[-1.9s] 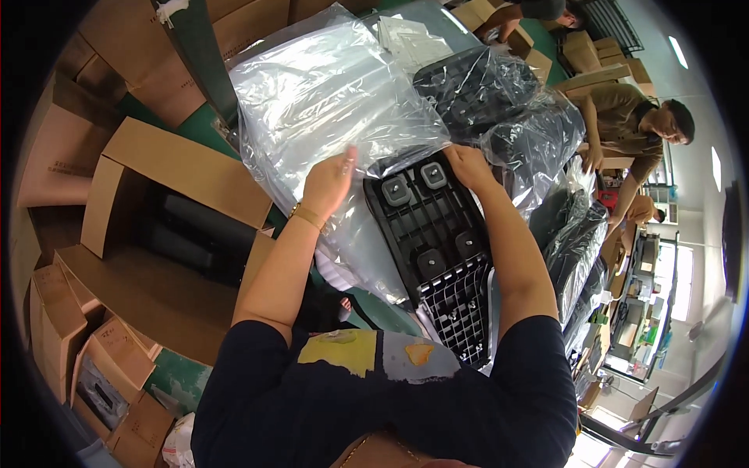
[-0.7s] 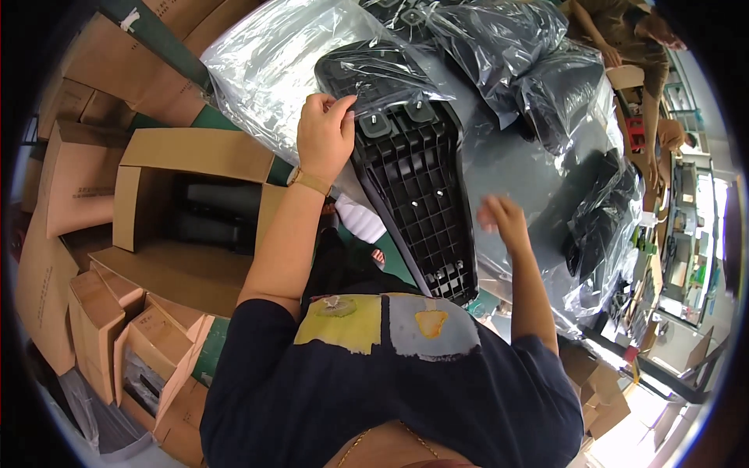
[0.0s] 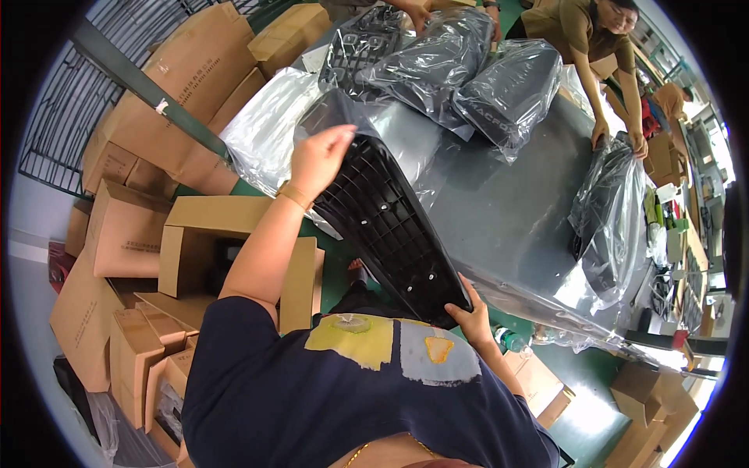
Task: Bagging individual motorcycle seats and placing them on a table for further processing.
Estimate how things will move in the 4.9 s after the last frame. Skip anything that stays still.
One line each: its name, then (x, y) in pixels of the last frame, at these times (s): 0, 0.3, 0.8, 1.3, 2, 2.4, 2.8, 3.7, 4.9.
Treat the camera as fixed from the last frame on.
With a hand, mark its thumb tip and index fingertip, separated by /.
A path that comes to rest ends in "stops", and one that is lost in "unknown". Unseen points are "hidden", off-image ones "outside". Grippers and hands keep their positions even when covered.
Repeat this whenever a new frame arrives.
black motorcycle seat: (374, 211) (384, 197) (354, 177) (410, 127) (448, 72) stops
clear plastic bag: (334, 123) (362, 136) (352, 162) (408, 123) (449, 67) stops
black motorcycle seat: (255, 256) (255, 256) (255, 256) (255, 256) (255, 256) (255, 256) (274, 260) (219, 268) (318, 263)
left hand: (354, 142)/(357, 136) (373, 213)/(382, 202) (483, 293)/(488, 287) (484, 278)/(492, 271) (285, 316)/(285, 311) (305, 281)/(307, 284) (310, 274)/(317, 285) (235, 298)/(246, 289) (220, 257)/(209, 256)
right hand: (446, 306)/(456, 278) (447, 305)/(444, 285) (433, 289)/(434, 272) (453, 242)/(449, 221) (455, 110)/(450, 111) (371, 194)/(367, 168) (403, 184)/(399, 146) (346, 198)/(347, 177) (446, 295)/(427, 279)

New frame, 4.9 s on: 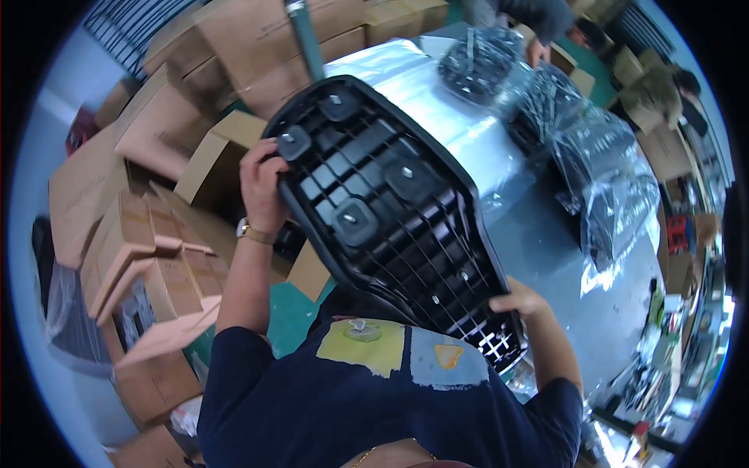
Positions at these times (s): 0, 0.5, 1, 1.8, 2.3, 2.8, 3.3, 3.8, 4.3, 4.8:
black motorcycle seat: (392, 222) (510, 296) (502, 325) (481, 241) (482, 216) stops
clear plastic bag: hidden (421, 127) (426, 131) (361, 68) (379, 101) (404, 102) (400, 100) (396, 78) (396, 96) (400, 94)
left hand: (290, 173)/(285, 166) (443, 180)/(443, 174) (484, 193)/(476, 192) (321, 40)/(334, 47) (384, 127)/(386, 130) (382, 140)/(383, 151) (346, 157)/(349, 166) (337, 85)/(339, 89) (409, 131)/(403, 132) (412, 122)/(404, 137)
right hand: (497, 298)/(475, 280) (533, 341)/(529, 324) (513, 373)/(513, 359) (524, 249)/(519, 249) (521, 172)/(529, 154) (417, 145)/(419, 122) (473, 113)/(467, 114) (471, 58)/(469, 65) (468, 118)/(479, 125) (474, 112)/(485, 120)

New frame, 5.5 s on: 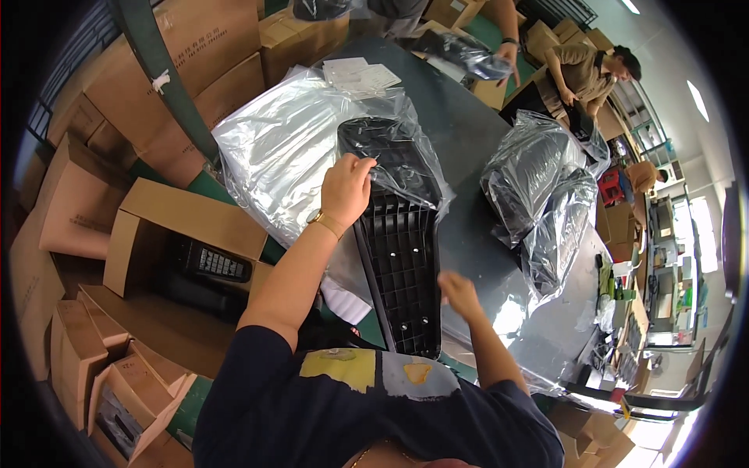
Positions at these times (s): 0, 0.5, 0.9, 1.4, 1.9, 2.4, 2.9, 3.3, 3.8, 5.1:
black motorcycle seat: (396, 232) (401, 251) (408, 259) (432, 254) (445, 249) (440, 200) stops
clear plastic bag: (374, 140) (400, 152) (402, 159) (468, 279) (446, 243) (439, 199) stops
black motorcycle seat: (199, 296) (199, 296) (199, 296) (199, 296) (199, 296) (199, 296) (199, 296) (200, 297) (181, 288) (173, 294)
left hand: (367, 175)/(372, 162) (390, 204)/(395, 199) (448, 234)/(446, 225) (475, 370)/(477, 364) (467, 345)/(474, 340) (306, 336)/(308, 330) (236, 315)/(237, 314) (234, 310)/(245, 324) (196, 306)/(201, 303) (257, 394)/(227, 373)
right hand: (440, 277)/(439, 281) (411, 354)/(408, 336) (426, 352)/(424, 330) (429, 349)/(426, 337) (456, 321)/(453, 308) (476, 293)/(471, 295) (324, 244)/(323, 230) (334, 203)/(349, 202) (327, 209)/(344, 205) (185, 287)/(180, 267)

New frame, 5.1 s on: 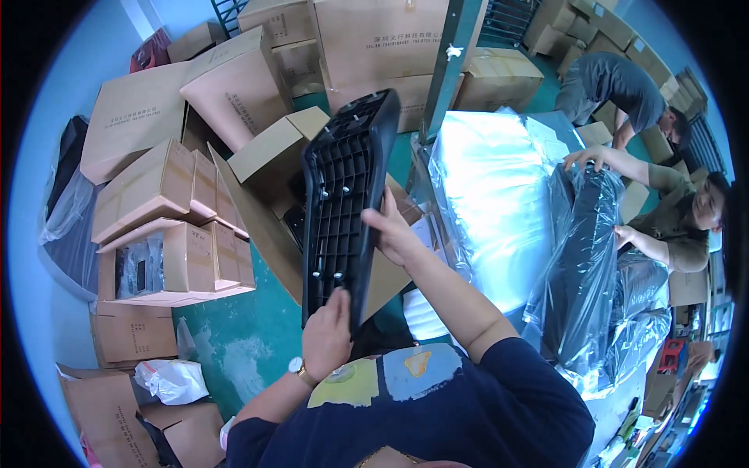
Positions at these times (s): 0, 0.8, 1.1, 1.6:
black motorcycle seat: (343, 205) (396, 242) (440, 242) (550, 371)
left hand: (353, 331)/(349, 296) (333, 212)/(354, 201) (394, 229)/(428, 214) (506, 288)/(524, 261)
right hand: (375, 204)/(367, 190) (466, 296)/(459, 252) (512, 302)/(512, 274) (544, 417)/(544, 386)

